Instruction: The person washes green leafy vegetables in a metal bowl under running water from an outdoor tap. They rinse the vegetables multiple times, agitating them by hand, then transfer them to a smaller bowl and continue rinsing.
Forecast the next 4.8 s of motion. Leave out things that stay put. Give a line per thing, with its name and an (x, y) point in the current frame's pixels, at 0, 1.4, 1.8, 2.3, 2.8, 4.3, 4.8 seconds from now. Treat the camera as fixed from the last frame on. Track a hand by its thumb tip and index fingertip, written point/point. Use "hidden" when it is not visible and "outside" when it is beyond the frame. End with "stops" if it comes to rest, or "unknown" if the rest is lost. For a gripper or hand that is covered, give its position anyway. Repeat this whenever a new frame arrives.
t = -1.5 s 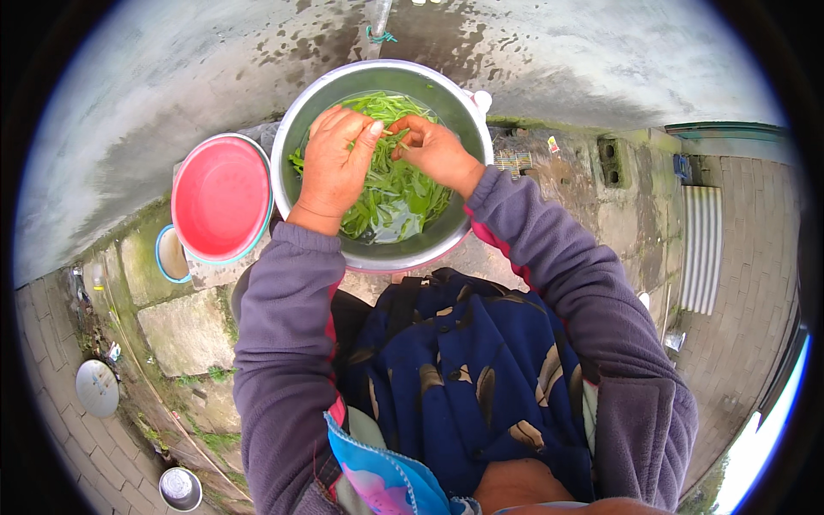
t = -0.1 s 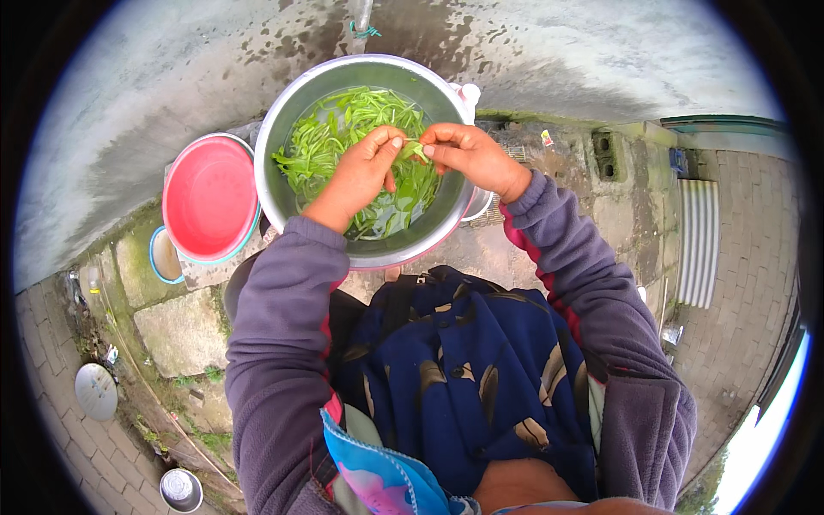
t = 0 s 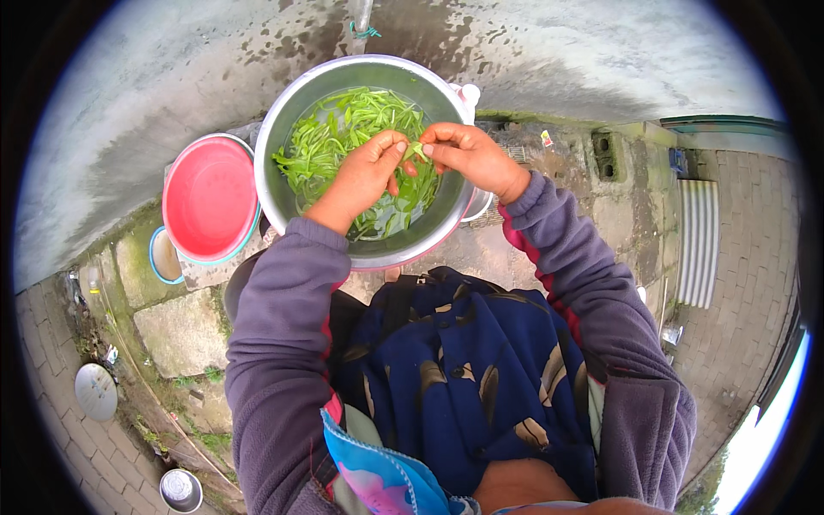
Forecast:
green leafy vegetables: (354, 157) (370, 162) (360, 162) (358, 155) (351, 154) (364, 165) (369, 167)
left hand: (404, 146)/(409, 153) (318, 152)/(326, 135) (358, 174)/(366, 161) (395, 198)/(393, 183) (367, 144)/(379, 160) (335, 156)/(329, 125) (326, 147)/(324, 133)
right hand: (424, 150)/(419, 152) (426, 143)/(407, 128) (417, 178)/(399, 158) (406, 188)/(400, 181) (394, 146)/(393, 153) (400, 171)/(376, 158) (402, 134)/(396, 126)

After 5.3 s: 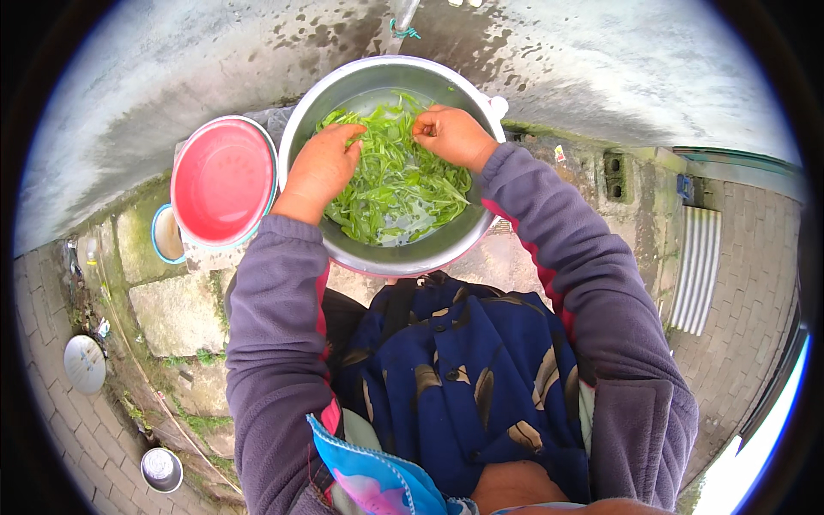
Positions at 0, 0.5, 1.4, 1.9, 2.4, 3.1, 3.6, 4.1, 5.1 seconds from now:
left hand: (359, 145)/(362, 131) (401, 159)/(400, 150) (392, 148)/(392, 141) (390, 137)/(390, 135) (367, 131)/(370, 123) (330, 160)/(349, 139) (309, 119)/(322, 100) (295, 108)/(310, 92) (303, 118)/(312, 107)
right hand: (419, 140)/(417, 136) (413, 150)/(409, 146) (416, 146)/(413, 141) (422, 155)/(419, 138) (513, 139)/(506, 133) (442, 131)/(428, 117) (409, 192)/(387, 175) (477, 143)/(461, 123) (421, 155)/(412, 140)

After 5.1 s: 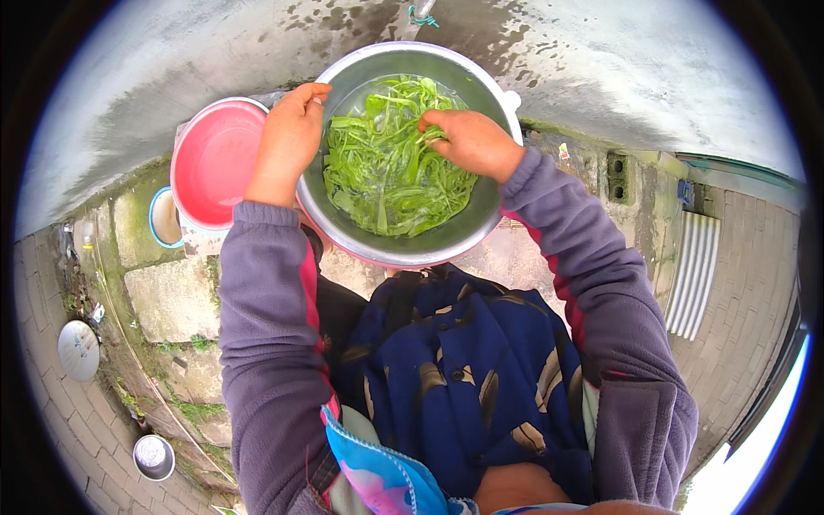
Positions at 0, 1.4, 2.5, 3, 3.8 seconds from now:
green leafy vegetables: (398, 156) (402, 157) (401, 156) (397, 157) (414, 154)
left hand: (315, 100)/(324, 89) (333, 132)/(352, 119) (344, 125)/(340, 112) (346, 120)/(346, 101) (383, 126)/(380, 115)
right hand: (435, 144)/(426, 128) (447, 143)/(434, 136) (413, 118)/(411, 113) (399, 109)/(399, 104) (490, 98)/(485, 95)

